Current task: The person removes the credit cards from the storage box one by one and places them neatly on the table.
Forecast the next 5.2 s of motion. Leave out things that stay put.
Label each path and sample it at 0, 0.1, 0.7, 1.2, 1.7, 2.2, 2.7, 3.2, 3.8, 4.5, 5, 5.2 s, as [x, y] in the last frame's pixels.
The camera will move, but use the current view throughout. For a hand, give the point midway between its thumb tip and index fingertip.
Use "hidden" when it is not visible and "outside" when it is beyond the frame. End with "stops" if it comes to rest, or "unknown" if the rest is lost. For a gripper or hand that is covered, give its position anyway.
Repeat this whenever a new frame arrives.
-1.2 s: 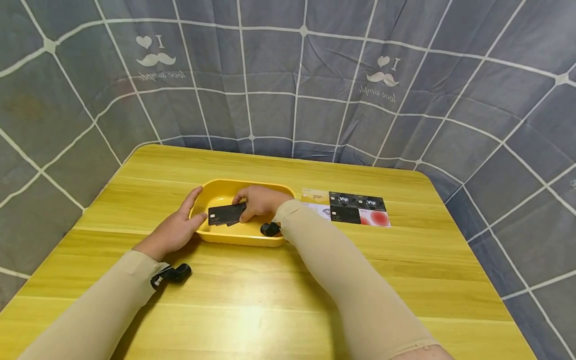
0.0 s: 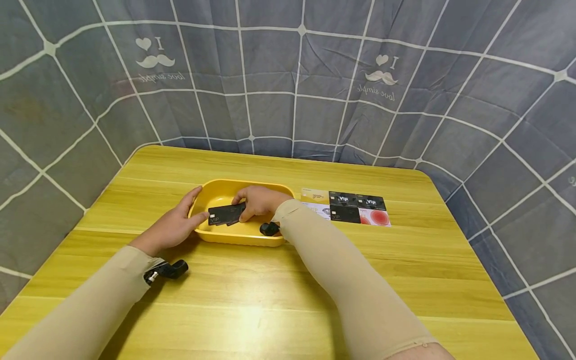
plain black credit card: [227, 213] [227, 213] [228, 214] [228, 213] [225, 211] [229, 201] [281, 176] [348, 201] [350, 225] stops
right hand: [233, 214] [233, 214] [233, 214] [233, 213] [232, 209] [237, 196] [291, 177] [355, 203] [358, 227] stops

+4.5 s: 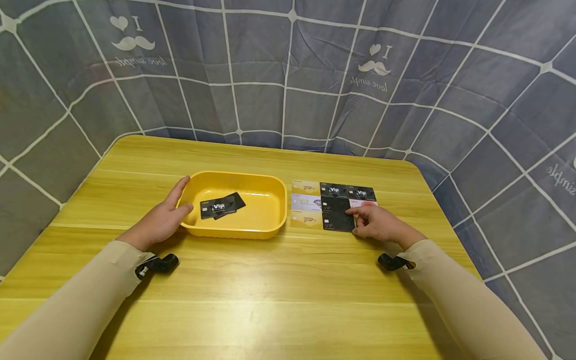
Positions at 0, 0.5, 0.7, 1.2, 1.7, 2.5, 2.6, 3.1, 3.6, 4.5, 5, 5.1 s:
right hand: [347, 223] [346, 224] [347, 224] [347, 224] [347, 224] [335, 189] [325, 184] [256, 181] [224, 192] [226, 206] stops

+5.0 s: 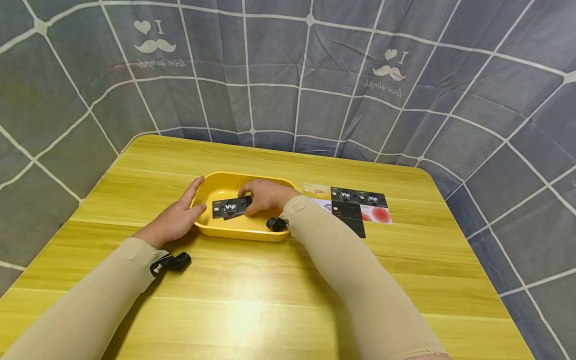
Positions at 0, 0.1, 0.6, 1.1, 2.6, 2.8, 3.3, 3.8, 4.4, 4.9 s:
black VIP credit card: [229, 207] [229, 207] [230, 208] [228, 207] [255, 180] [282, 177] [356, 197] [384, 220] [381, 228] [380, 228]
right hand: [239, 206] [239, 206] [238, 207] [238, 205] [268, 178] [294, 177] [368, 198] [395, 221] [392, 230] [390, 231]

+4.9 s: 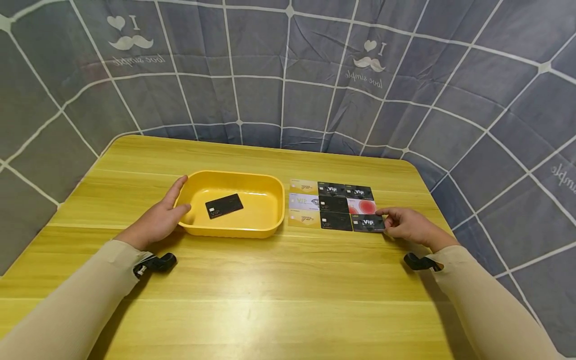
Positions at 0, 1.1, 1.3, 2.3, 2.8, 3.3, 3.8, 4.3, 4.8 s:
right hand: [378, 225] [376, 226] [376, 226] [373, 228] [373, 227] [374, 221] [357, 189] [302, 175] [247, 182]

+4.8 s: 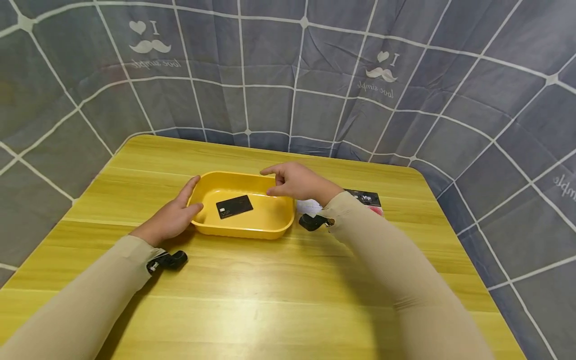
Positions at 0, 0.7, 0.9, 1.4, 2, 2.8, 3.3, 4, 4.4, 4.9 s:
black credit card with faint lettering: [234, 207] [234, 207] [234, 207] [233, 207] [234, 207] [234, 208] [232, 205] [255, 187] [301, 184] [328, 219]
right hand: [260, 184] [238, 198] [238, 201] [240, 206] [241, 205] [241, 206] [240, 203] [263, 186] [308, 187] [335, 221]

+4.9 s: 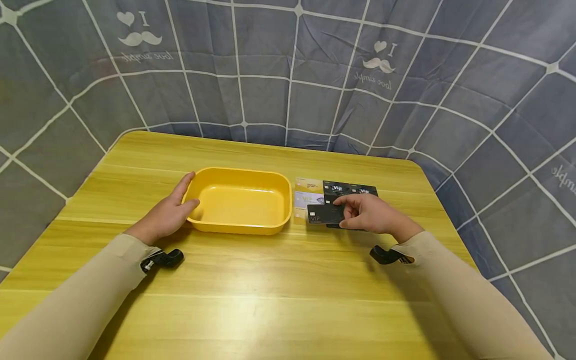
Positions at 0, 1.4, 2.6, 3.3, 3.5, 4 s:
black credit card with faint lettering: [326, 214] [311, 236] stops
right hand: [333, 216] [318, 240] [318, 241] [318, 239] [323, 234] [341, 215]

